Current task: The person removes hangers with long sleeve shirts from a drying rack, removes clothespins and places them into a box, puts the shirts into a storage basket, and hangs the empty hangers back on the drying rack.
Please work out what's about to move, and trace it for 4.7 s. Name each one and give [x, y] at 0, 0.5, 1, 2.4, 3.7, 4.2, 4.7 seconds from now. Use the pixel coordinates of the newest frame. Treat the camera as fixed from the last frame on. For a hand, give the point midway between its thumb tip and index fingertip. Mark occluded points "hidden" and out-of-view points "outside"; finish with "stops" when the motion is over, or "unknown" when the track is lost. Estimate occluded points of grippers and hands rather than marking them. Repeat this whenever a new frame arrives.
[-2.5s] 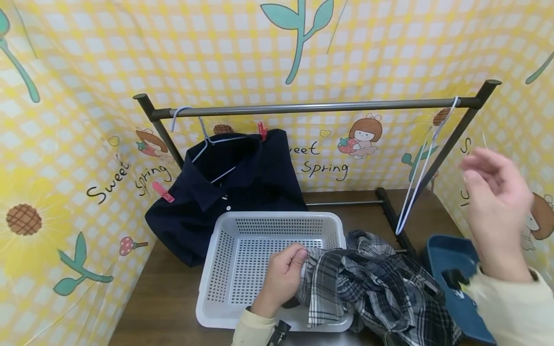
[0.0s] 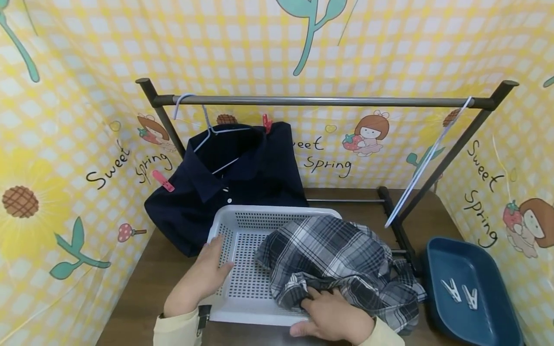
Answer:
gray plaid shirt: [338, 267] [340, 269] [334, 273] [327, 261] [303, 262] [297, 259] [299, 267]
left hand: [222, 247] [205, 253] stops
right hand: [287, 315] [291, 312] [370, 306] [336, 277] [263, 284] [283, 268] [346, 251]

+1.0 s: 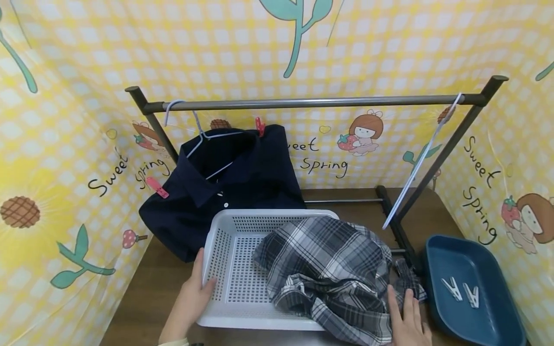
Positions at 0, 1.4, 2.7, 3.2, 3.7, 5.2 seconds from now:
gray plaid shirt: [333, 274] [324, 263] [302, 263] [294, 261] [298, 269] [290, 272]
white perforated basket: [270, 267] [273, 268] [278, 268] [278, 269] stops
right hand: [370, 306] [335, 278] [262, 287] [281, 271] [345, 251] [263, 278]

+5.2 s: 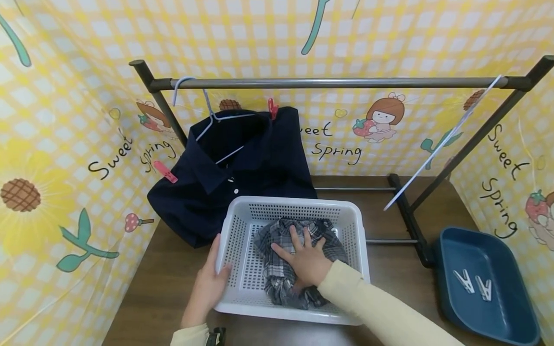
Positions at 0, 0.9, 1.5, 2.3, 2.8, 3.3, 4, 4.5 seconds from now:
gray plaid shirt: [301, 261] [304, 264] [325, 268] [327, 274] stops
white perforated basket: [293, 259] [297, 261] [314, 261] stops
navy collared shirt: [230, 171] [230, 171] [230, 171] [230, 171] [230, 171] [230, 171] [230, 171] [244, 176]
left hand: [216, 248] [218, 251] [235, 249] [279, 245] [279, 248] [277, 247] [167, 168] [177, 169]
right hand: [273, 266] [275, 267] [292, 260] [316, 258] unknown

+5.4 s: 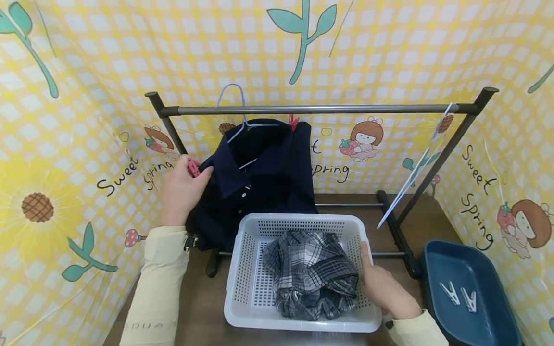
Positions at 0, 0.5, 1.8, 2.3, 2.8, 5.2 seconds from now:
navy collared shirt: [254, 185] [261, 184] [278, 195] [276, 213] [276, 225] hidden
blue wire hanger: [245, 124] [265, 131] [249, 153] [270, 179] [274, 192] hidden
pink-red clothespin: [193, 168] [215, 165] [188, 185] [204, 201] [206, 211] hidden
red clothespin: [293, 122] [306, 132] [348, 156] [347, 188] [349, 203] hidden
left hand: [197, 168] [217, 168] [194, 181] [212, 201] [214, 210] unknown
right hand: [352, 257] [353, 257] [352, 259] [345, 258] [344, 202] unknown

